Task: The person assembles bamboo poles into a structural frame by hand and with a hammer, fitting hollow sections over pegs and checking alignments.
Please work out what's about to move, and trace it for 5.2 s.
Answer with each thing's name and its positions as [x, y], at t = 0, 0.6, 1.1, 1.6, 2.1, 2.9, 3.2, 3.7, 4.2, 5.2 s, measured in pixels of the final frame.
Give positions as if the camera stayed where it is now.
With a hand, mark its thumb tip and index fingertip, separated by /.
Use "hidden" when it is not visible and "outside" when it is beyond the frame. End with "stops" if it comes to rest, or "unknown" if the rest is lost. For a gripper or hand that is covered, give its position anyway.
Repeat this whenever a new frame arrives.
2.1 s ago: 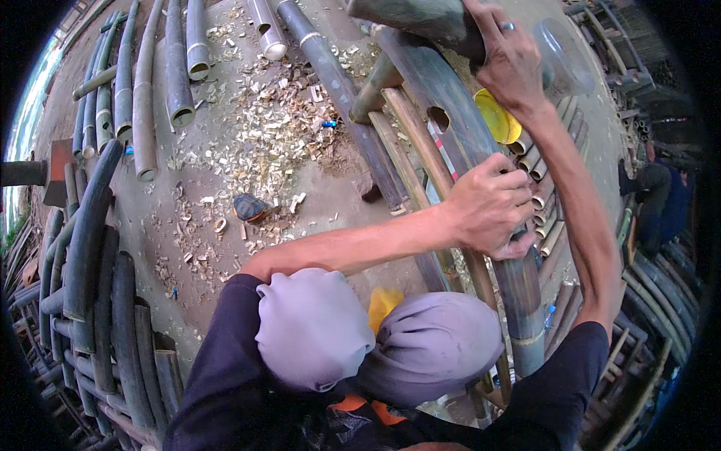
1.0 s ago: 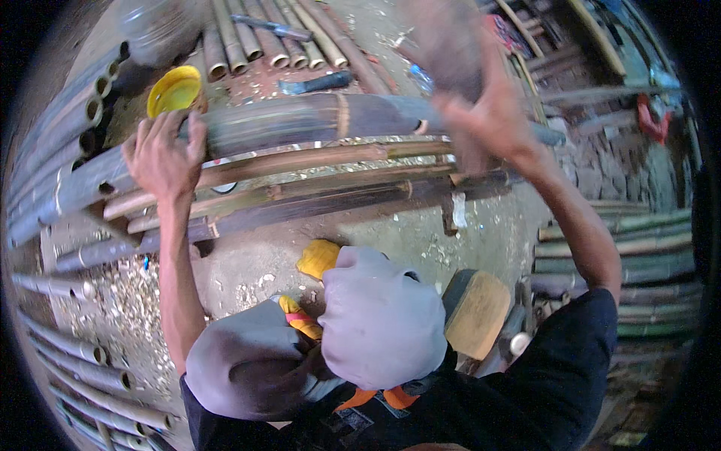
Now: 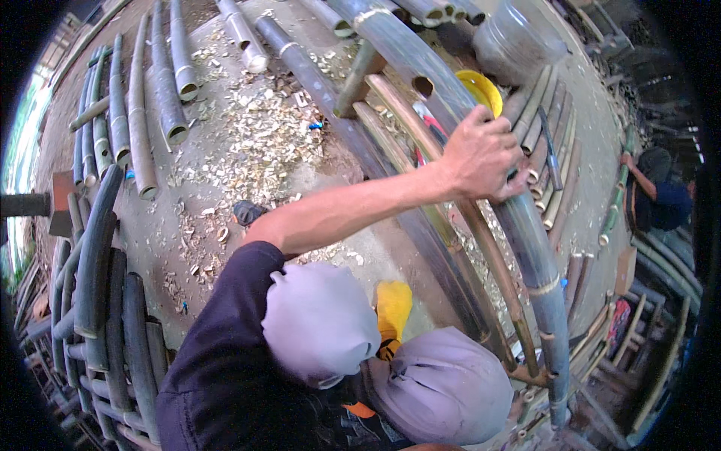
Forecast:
long bamboo frame with green crosspiece: [464, 220] [423, 164] [324, 126] [247, 82] [197, 58] [128, 75] [117, 72] [153, 31] [156, 30] [133, 45]
left hand: [522, 176]/[506, 161] [395, 241]/[397, 232] [405, 208]/[412, 207] [437, 246]/[446, 247] [358, 145]/[382, 155] [290, 130]/[324, 129] [303, 165]/[306, 165] [260, 150]/[268, 152] [273, 166]/[273, 163] [223, 166]/[228, 165]
right hand: [511, 398]/[550, 399] [531, 375]/[562, 343] [510, 319]/[540, 265] [415, 100]/[426, 51] [559, 233]/[549, 177] [510, 282]/[519, 189] [424, 144]/[419, 100] [365, 104]/[373, 89] [371, 126]/[385, 99] [331, 124]/[339, 95]

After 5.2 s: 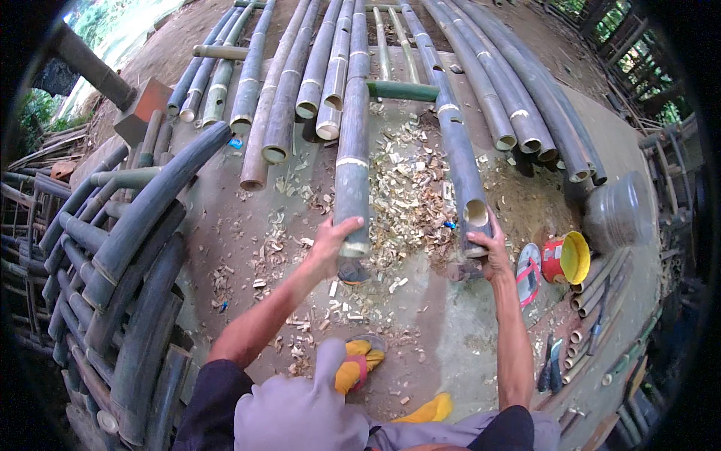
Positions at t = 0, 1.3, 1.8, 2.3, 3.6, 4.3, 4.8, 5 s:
long bamboo frame with green crosspiece: [392, 47] [324, 39] [345, 47] [354, 42] [325, 42] stops
left hand: [358, 218]/[356, 214] [350, 182]/[364, 183] [371, 170]/[390, 171] [388, 175]/[379, 173] [224, 230]/[217, 221] [110, 294]/[94, 294] [130, 241]/[101, 246] [131, 242]/[103, 244]
right hand: [470, 237]/[481, 207] [431, 213]/[444, 190] [433, 250]/[438, 231] [431, 263]/[434, 243] [427, 204]/[418, 183] [422, 259]/[413, 237] [407, 278]/[399, 259] [405, 280]/[396, 261]

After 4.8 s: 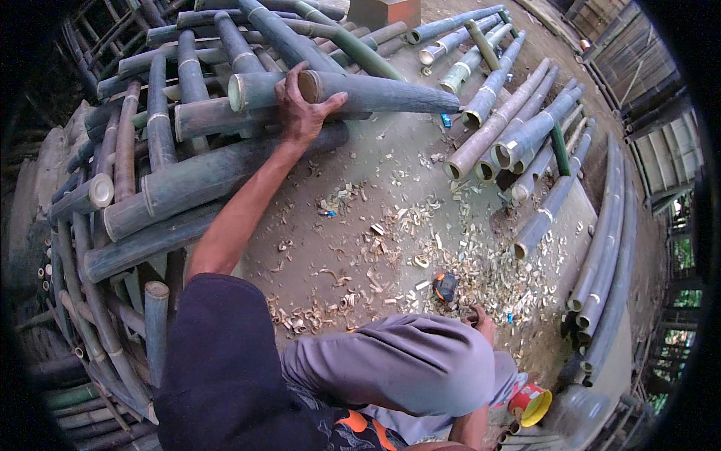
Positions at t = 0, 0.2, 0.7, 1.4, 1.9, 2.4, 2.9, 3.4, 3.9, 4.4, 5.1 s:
dark bamboo side frame with green rail: [324, 50] [324, 50] [324, 50] [324, 50] [324, 50] [324, 50] [324, 50] [324, 50] [324, 50] [318, 46] [396, 28]
left hand: [343, 96]/[305, 64] [344, 98]/[306, 65] [338, 92]/[304, 70] [344, 91]/[311, 71] [336, 92]/[305, 72] [339, 98]/[296, 74] [404, 248]/[440, 221] [498, 254]/[519, 195] [336, 77]/[300, 59] [310, 70]/[279, 67] outside
right hand: [466, 322]/[471, 306] [462, 322]/[468, 306] [459, 321]/[467, 306] [451, 317]/[459, 300] [450, 313]/[456, 296] [444, 312]/[451, 297] [427, 308]/[432, 295] [425, 299]/[427, 288] [428, 297]/[427, 289] [427, 302]/[424, 296] [427, 304]/[424, 299]

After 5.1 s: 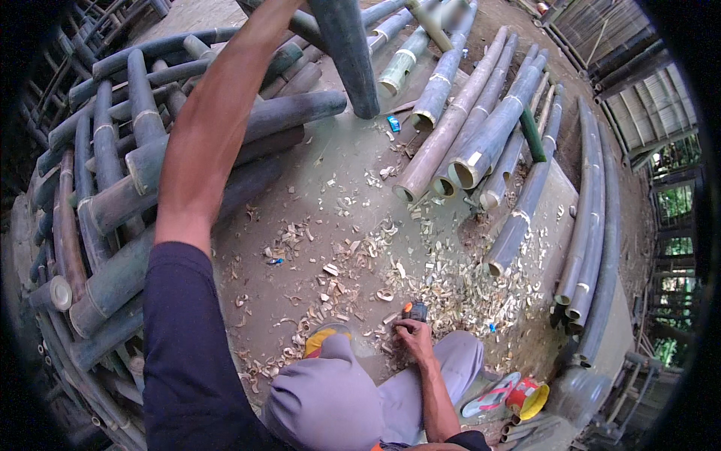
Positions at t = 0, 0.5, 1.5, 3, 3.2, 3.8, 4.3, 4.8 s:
dark bamboo side frame with green rail: [315, 25] [336, 12] [325, 2] stops
dark bamboo side frame with pale rail: [152, 104] [152, 104] [175, 97] [262, 76] [279, 132] [410, 288] [535, 380] [520, 413]
left hand: outside outside [153, 178]/[138, 135] [189, 9]/[212, 8] [134, 25]/[207, 0] unknown
right hand: [401, 329]/[398, 323] [396, 327]/[392, 323] [401, 321]/[397, 313] [325, 190]/[365, 132] [350, 261]/[393, 208] [430, 361]/[443, 319] [504, 418]/[512, 392] [549, 427]/[548, 410]

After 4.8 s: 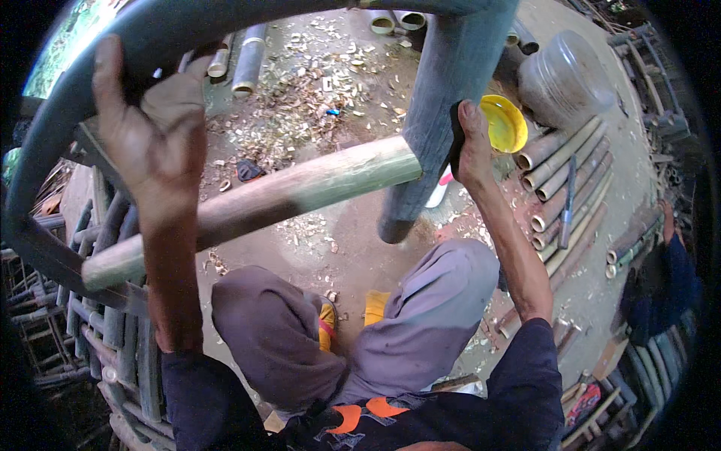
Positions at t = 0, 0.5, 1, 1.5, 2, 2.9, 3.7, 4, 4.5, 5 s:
dark bamboo side frame with pale rail: [225, 135] [284, 202] [284, 227] [271, 238] [283, 234] [282, 242] [286, 216] [286, 226] [292, 224] [319, 222]
left hand: [177, 59]/[145, 30] [248, 149]/[256, 139] [260, 169]/[264, 164] [291, 196]/[289, 191] [214, 288]/[199, 295] [211, 291]/[192, 292] [211, 268]/[198, 273] [218, 285]/[203, 290] [219, 282]/[200, 288] [220, 286]/[208, 292]
right hand: [462, 104]/[442, 94] [428, 170]/[431, 164] [409, 141]/[404, 127] [437, 165]/[444, 141] [430, 233]/[448, 203] [391, 167]/[410, 137] [401, 142]/[424, 112] [395, 150]/[418, 116] [397, 167]/[424, 131] [401, 166]/[422, 155]

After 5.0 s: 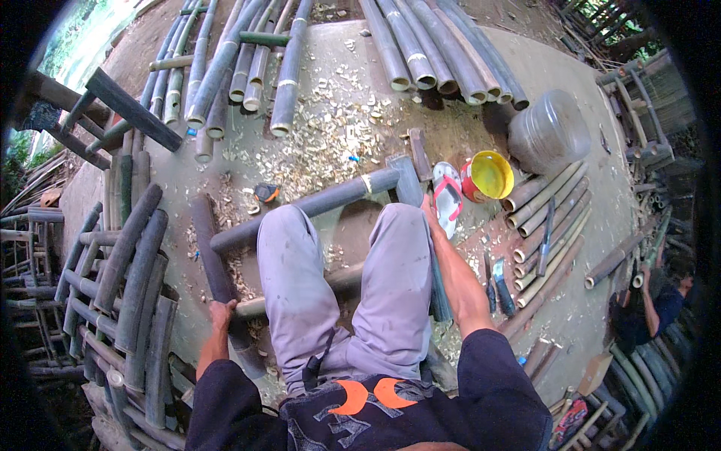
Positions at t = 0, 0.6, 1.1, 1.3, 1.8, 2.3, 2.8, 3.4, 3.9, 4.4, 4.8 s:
long bamboo frame with green crosspiece: [266, 32] [266, 32] [266, 32] [266, 32] [281, 27] stops
dark bamboo side frame with pale rail: [336, 250] [326, 245] [321, 240] stops
pale brown bamboo pole: [205, 135] [205, 135] [205, 135] [205, 135] [205, 135] [205, 135] [208, 97] [203, 89] [203, 91] [206, 100] [206, 100]
left hand: [236, 302]/[222, 307] [242, 307]/[225, 310] [228, 214]/[214, 210] [201, 132]/[186, 139] [267, 102]/[249, 109] [243, 140]/[227, 134] [219, 160]/[205, 162] [195, 155]/[216, 155] [195, 157]/[215, 160] [247, 127]/[250, 132] [248, 94]/[247, 109]
right hand: [407, 206]/[424, 196] [411, 217]/[431, 196] [415, 221]/[438, 203] stops

